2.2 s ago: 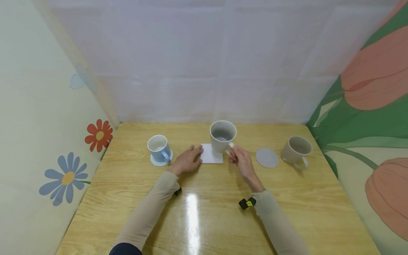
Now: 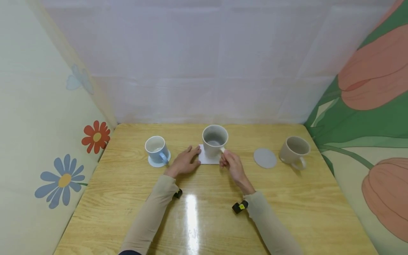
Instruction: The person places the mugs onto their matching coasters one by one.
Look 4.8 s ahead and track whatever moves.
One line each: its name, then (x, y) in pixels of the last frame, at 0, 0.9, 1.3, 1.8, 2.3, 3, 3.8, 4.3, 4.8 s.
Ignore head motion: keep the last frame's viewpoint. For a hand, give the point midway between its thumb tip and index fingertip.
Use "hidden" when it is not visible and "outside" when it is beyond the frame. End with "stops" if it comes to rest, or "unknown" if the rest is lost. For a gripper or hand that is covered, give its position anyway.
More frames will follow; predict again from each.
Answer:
left hand: (204, 155) (204, 155) (204, 155) (204, 155) (204, 155) (203, 157) (202, 160) (201, 154) (201, 147)
right hand: (228, 157) (225, 159) (224, 159) (223, 160) (222, 160) (221, 160) (229, 159) (239, 157) (249, 154)

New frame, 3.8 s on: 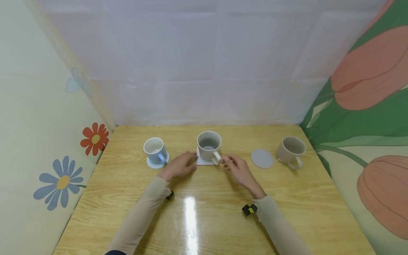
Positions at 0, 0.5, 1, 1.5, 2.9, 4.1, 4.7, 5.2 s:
left hand: (200, 161) (199, 154) (199, 148) (203, 143) (228, 139) (252, 143) (258, 148) (260, 152)
right hand: (227, 159) (237, 157) (246, 154) (256, 150) (281, 145) (306, 145) (311, 147) (315, 152)

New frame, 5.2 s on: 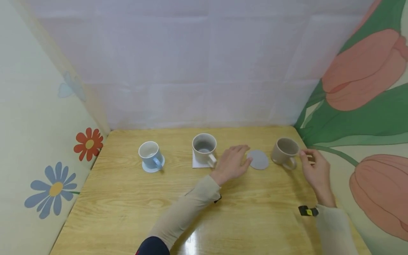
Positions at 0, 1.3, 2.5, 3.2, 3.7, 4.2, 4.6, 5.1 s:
right hand: (309, 152) (301, 160) (294, 162) (295, 164) (296, 163) stops

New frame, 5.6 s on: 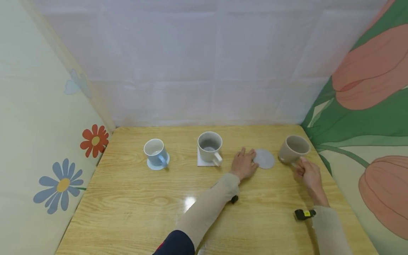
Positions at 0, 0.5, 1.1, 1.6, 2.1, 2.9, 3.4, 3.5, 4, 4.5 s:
taupe mug: (294, 150) (296, 149) (297, 148) (296, 148) (293, 146) (289, 146) (289, 146) (288, 146) (287, 145) (284, 145)

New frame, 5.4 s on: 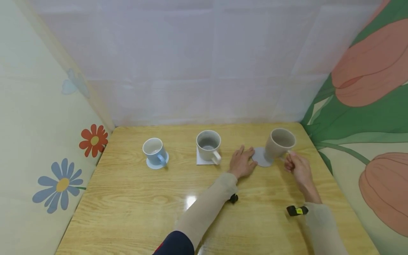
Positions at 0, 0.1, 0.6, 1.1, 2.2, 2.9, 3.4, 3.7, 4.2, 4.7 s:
taupe mug: (280, 144) (280, 144) (278, 144) (276, 144) (273, 145) (270, 147) stops
right hand: (296, 159) (295, 158) (293, 157) (290, 158) (287, 160) (284, 160) stops

